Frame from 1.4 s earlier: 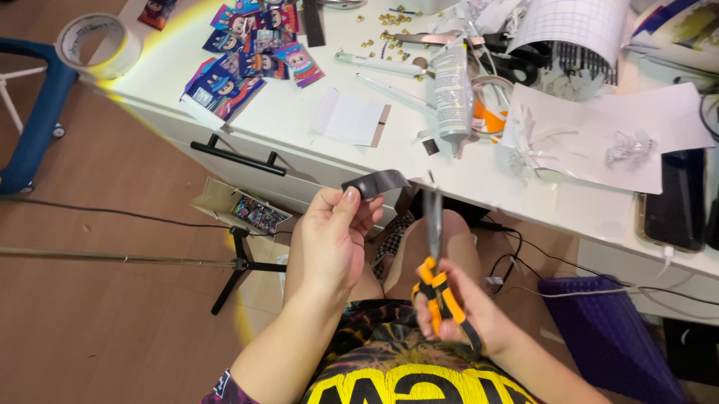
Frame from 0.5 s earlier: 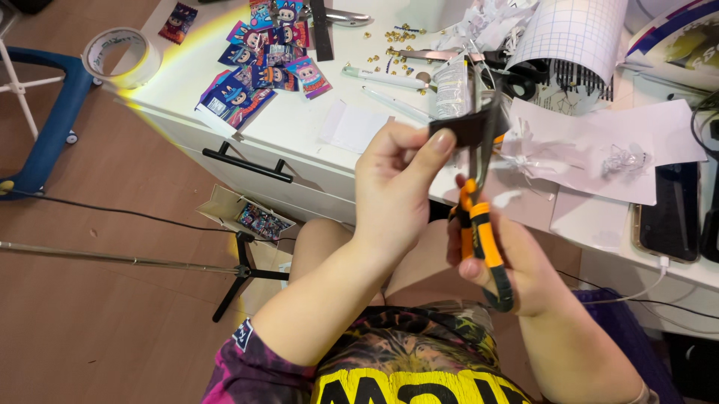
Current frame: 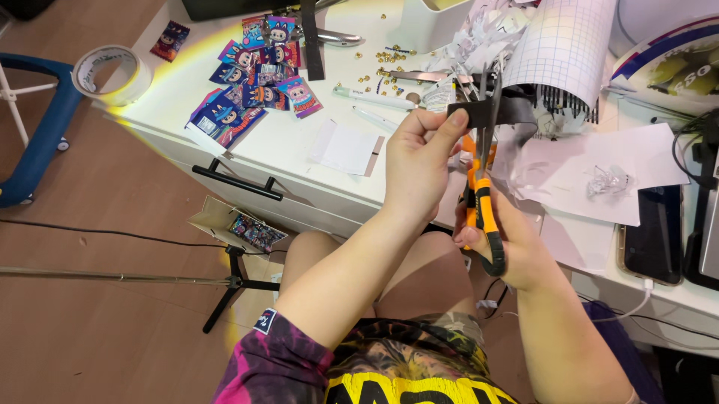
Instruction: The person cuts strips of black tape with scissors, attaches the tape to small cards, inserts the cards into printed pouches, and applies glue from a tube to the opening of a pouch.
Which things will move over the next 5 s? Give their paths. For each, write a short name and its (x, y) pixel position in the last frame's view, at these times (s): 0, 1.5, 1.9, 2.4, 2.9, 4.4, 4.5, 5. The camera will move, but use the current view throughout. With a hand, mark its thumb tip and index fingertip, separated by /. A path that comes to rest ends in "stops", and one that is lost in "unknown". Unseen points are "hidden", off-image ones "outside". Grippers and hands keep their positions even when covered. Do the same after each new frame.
orange and black scissors: (481, 180) (361, 296) (345, 317) (332, 328) (341, 327) (469, 151) (463, 150) (457, 149)
small black square piece: hidden (332, 205) (320, 217) (319, 228) (325, 235) (333, 223) (337, 225) (360, 233)
left hand: (460, 115)/(452, 126) (330, 209)/(337, 188) (319, 221)/(326, 200) (317, 232)/(326, 211) (321, 241)/(331, 221) (334, 226)/(327, 225) (337, 228)/(331, 223) (361, 239)/(363, 229)
right hand: (461, 224)/(462, 196) (433, 333)/(384, 289) (423, 347)/(377, 305) (412, 348)/(368, 304) (413, 351)/(372, 314) (492, 177)/(497, 151) (470, 174)/(481, 153) (369, 230)/(364, 220)

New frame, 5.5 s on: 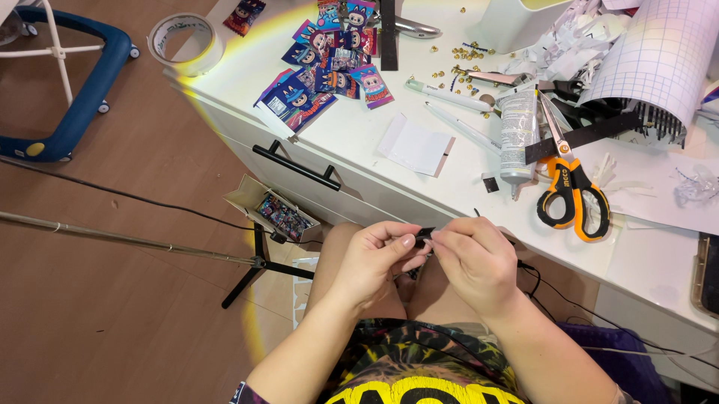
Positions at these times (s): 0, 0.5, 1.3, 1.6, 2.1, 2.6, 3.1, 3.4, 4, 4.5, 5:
small black square piece: (422, 236) (392, 217) (359, 131) (360, 131) (353, 134) stops
small black square piece: (427, 237) (421, 235) (452, 195) (450, 193) (448, 193) (448, 193) (448, 193) (448, 193) (448, 193) (449, 196) (463, 234)
thin white tape roll: (549, 149) (549, 149) (549, 149) (549, 149) (551, 155) (555, 148) (557, 135) (605, 119) (544, 275) (563, 249) (535, 240)
silver glue tube: (518, 135) (518, 135) (518, 135) (518, 135) (518, 135) (520, 122) (509, 115) (509, 115) (507, 124) stops
left hand: (414, 236)/(419, 229) (386, 205)/(393, 208) (352, 123)/(347, 127) (353, 120)/(348, 118) (456, 213)/(464, 209) (525, 191)/(519, 183) (523, 174)/(521, 160) (503, 179)/(507, 160) (490, 260)/(485, 254) (443, 201)/(434, 184) (457, 240)/(453, 221)
right hand: (437, 233)/(433, 235) (429, 241)/(431, 247) (461, 207)/(461, 207) (460, 203)/(461, 201) (540, 180)/(546, 168) (545, 172)/(539, 172) (573, 157)/(571, 141) (628, 156)/(620, 146) (484, 271)/(490, 254) (494, 248)/(506, 237) (471, 245)/(487, 230)

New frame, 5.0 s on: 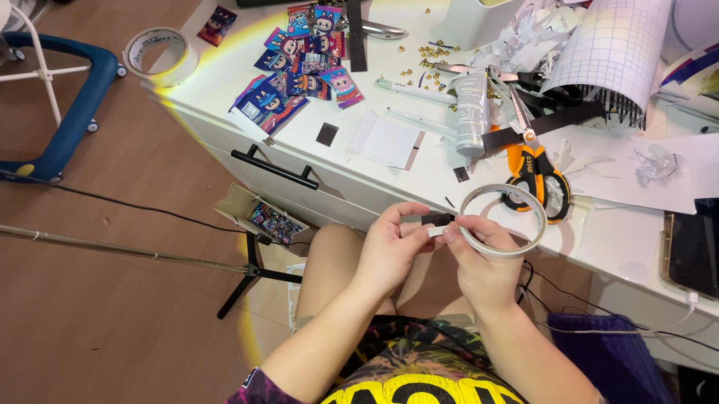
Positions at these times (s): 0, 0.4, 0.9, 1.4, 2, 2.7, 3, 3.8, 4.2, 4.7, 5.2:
small black square piece: (436, 221) (435, 230) (432, 233) (431, 240) (423, 249) (409, 231) (390, 218) (411, 237) (416, 256) (404, 239) (404, 240)
thin white tape roll: (502, 221) (503, 236) (505, 246) (489, 212) (482, 232) (506, 211) (570, 139) (543, 128) stops
left hand: (432, 228)/(429, 211) (425, 239)/(432, 218) (423, 241)/(425, 224) (434, 254)/(425, 225) (433, 249)/(435, 247) (404, 221)/(414, 226) (391, 228)/(392, 197) (403, 237)/(411, 241) (404, 257)/(413, 259) (398, 253)/(398, 256) (402, 256)/(408, 257)
right hand: (447, 232)/(460, 217) (442, 240)/(453, 228) (434, 240)/(446, 233) (443, 238)/(449, 230) (443, 245)/(441, 230) (491, 222)/(470, 208) (529, 164)/(543, 168) (418, 226)/(425, 255) (423, 236)/(441, 266) (446, 237)/(433, 242) (412, 251)/(410, 249)

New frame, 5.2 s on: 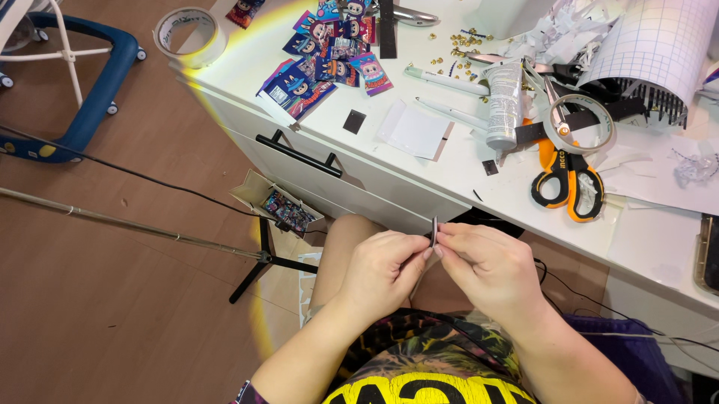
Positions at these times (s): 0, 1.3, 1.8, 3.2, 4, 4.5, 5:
small black square piece: (434, 233) (441, 235) (443, 232) (440, 232) (435, 198) (427, 153) (412, 132)
left hand: (428, 250)/(433, 251) (435, 256)/(434, 255) (431, 250)/(433, 249) (424, 244)/(425, 245) (416, 208)/(416, 209) (416, 188)/(413, 177) (422, 199)/(407, 157)
right hand: (439, 245)/(437, 243) (448, 245)/(445, 250) (452, 247)/(451, 245) (521, 185)/(526, 175) (456, 191)/(456, 187) (446, 156)/(439, 144) (430, 132)/(419, 124)

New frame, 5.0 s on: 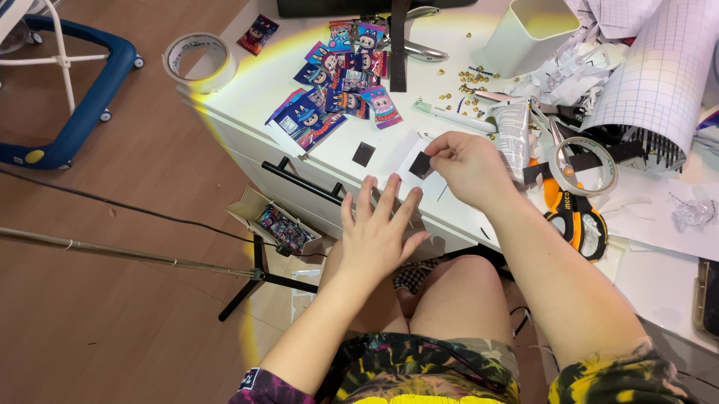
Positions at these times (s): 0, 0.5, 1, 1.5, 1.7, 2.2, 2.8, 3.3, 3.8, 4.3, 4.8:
small black square piece: (421, 165) (419, 166) (417, 167) (417, 168) (417, 167) (417, 169) (416, 174) (411, 191) (412, 235) (416, 237) (417, 241)
printed paper pouch with white inside: (411, 168) (411, 168) (411, 168) (411, 168) (411, 168) (411, 168) (420, 177) (414, 194) (422, 232) (424, 239) (425, 243)
left hand: (430, 232)/(417, 190) (425, 231)/(417, 191) (419, 223)/(417, 191) (412, 221)/(416, 191) (412, 221)/(416, 191) (409, 223)/(418, 192) (394, 223)/(401, 195) (392, 233)/(382, 206) (394, 251)/(393, 216) (397, 244)/(397, 219) (393, 243)/(399, 225)
right hand: (438, 165)/(428, 156) (438, 165)/(427, 157) (433, 166)/(426, 155) (430, 164)/(423, 158) (423, 170)/(423, 159) (423, 159)/(424, 158) (455, 194)/(441, 180) (422, 214)/(418, 213) (423, 254)/(422, 255) (425, 251)/(420, 254) (426, 249)/(408, 248)

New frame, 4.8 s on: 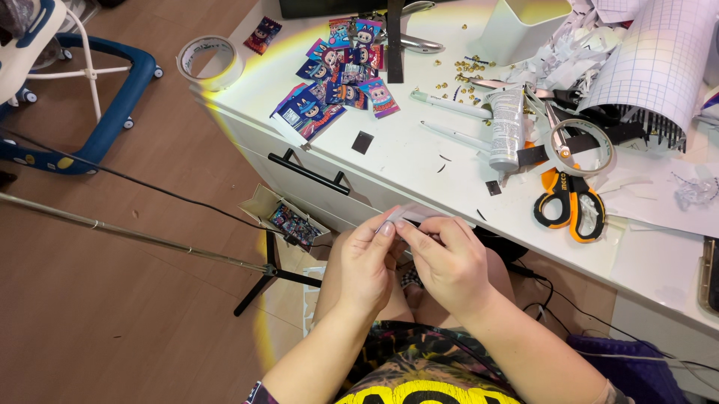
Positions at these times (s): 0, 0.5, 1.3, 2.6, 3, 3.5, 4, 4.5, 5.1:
printed paper pouch with white inside: (413, 217) (420, 217) (431, 215) (400, 221) (421, 216) (420, 209) (428, 226) (394, 228) (420, 246)
left hand: (390, 225)/(396, 208) (400, 227)/(404, 205) (410, 254)/(423, 218) (389, 246)/(390, 207) (410, 250)/(410, 217) (412, 245)/(412, 215) (405, 247)/(410, 215) (365, 225)/(356, 220) (409, 265)/(404, 230)
right hand: (417, 226)/(400, 224) (422, 227)/(422, 229) (423, 238)/(420, 239) (444, 234)/(446, 223) (414, 239)/(417, 238) (418, 236)/(418, 238) (429, 237)/(428, 247) (544, 173)/(544, 165) (446, 250)/(446, 226)

